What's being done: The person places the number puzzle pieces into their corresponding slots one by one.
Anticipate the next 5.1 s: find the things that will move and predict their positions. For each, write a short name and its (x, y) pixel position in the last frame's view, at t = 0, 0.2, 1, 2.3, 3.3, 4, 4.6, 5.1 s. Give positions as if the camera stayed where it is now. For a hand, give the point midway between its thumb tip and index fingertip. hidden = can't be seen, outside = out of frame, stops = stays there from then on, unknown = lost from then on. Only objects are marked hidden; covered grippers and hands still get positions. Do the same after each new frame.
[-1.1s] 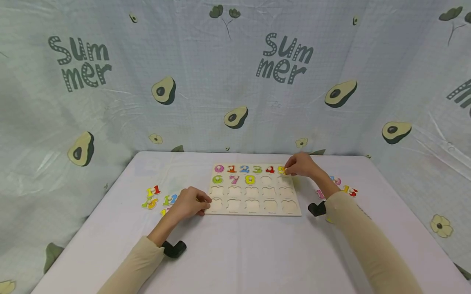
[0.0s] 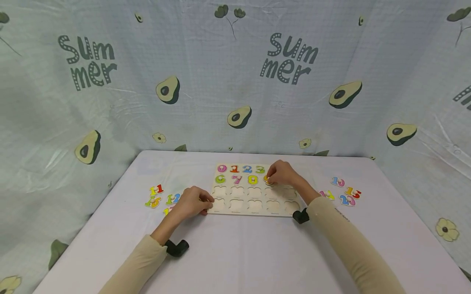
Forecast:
right hand: (265, 180) (264, 180) (265, 180) (266, 180) (314, 169) (335, 177) stops

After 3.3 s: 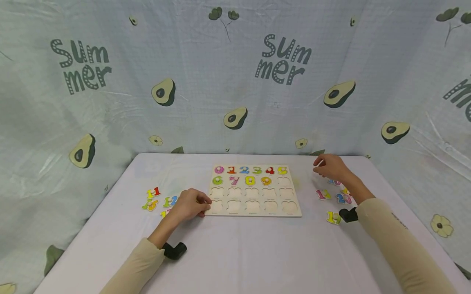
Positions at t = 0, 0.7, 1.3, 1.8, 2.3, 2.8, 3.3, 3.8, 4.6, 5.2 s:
blue and pink number 10 puzzle piece: (334, 181) (334, 180) (333, 180) (332, 178) (322, 174) (308, 173) (296, 175) (286, 178) (282, 180) (282, 181)
right hand: (310, 169) (331, 176) (332, 179) (330, 176) (319, 173) (307, 173) (293, 174) (284, 176) (280, 179) (280, 179)

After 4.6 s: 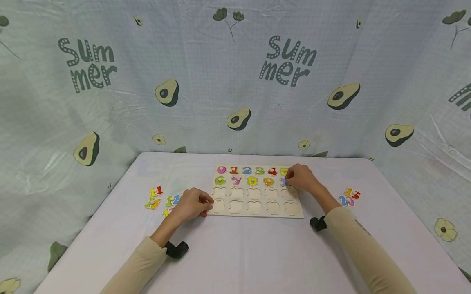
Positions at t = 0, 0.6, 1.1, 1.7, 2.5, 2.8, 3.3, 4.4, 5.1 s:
yellow and red number 11 puzzle piece: (156, 192) (156, 192) (156, 192) (156, 192) (156, 192) (156, 192) (156, 192) (157, 190) (162, 183)
left hand: (210, 205) (210, 205) (210, 205) (209, 202) (160, 176) (150, 178) (151, 187) (152, 190) (158, 183)
right hand: (283, 181) (282, 181) (282, 182) (285, 191) (292, 206) stops

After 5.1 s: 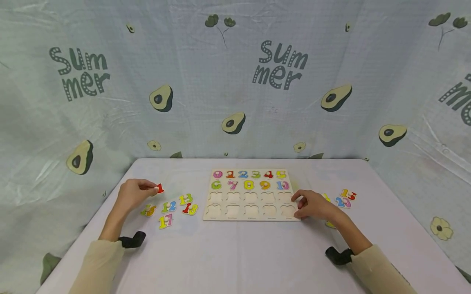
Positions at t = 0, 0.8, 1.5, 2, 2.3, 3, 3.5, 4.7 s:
yellow and red number 11 puzzle piece: (158, 189) (181, 188) (200, 194) (213, 192) (218, 192) (217, 196) stops
left hand: (154, 189) (177, 188) (196, 194) (210, 192) stops

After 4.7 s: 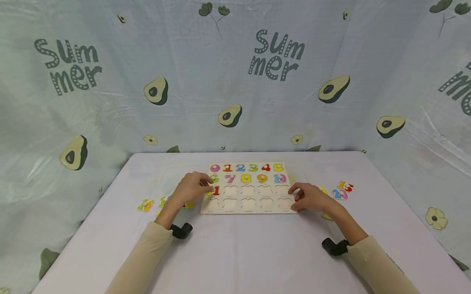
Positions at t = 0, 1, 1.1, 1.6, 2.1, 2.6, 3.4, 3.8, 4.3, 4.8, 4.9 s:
green and blue number 12 puzzle piece: (165, 201) (165, 201) (165, 201) (167, 201) (168, 201) (169, 198) (191, 184) (214, 180) (231, 182) (232, 188) (231, 190)
left hand: (210, 187) (167, 191) (165, 194) (163, 201) (165, 201) (166, 198) (188, 184) (211, 181) (228, 183) (230, 188) (230, 189)

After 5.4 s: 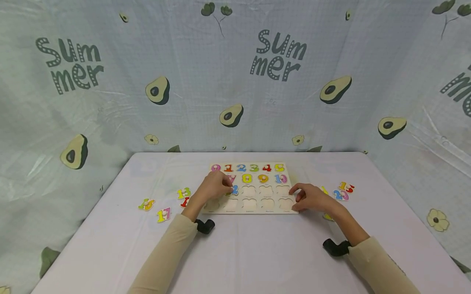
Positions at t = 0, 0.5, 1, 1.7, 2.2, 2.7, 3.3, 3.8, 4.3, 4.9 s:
left hand: (230, 189) (230, 191) (229, 190) (224, 175) (199, 176) (182, 183) (181, 191) stops

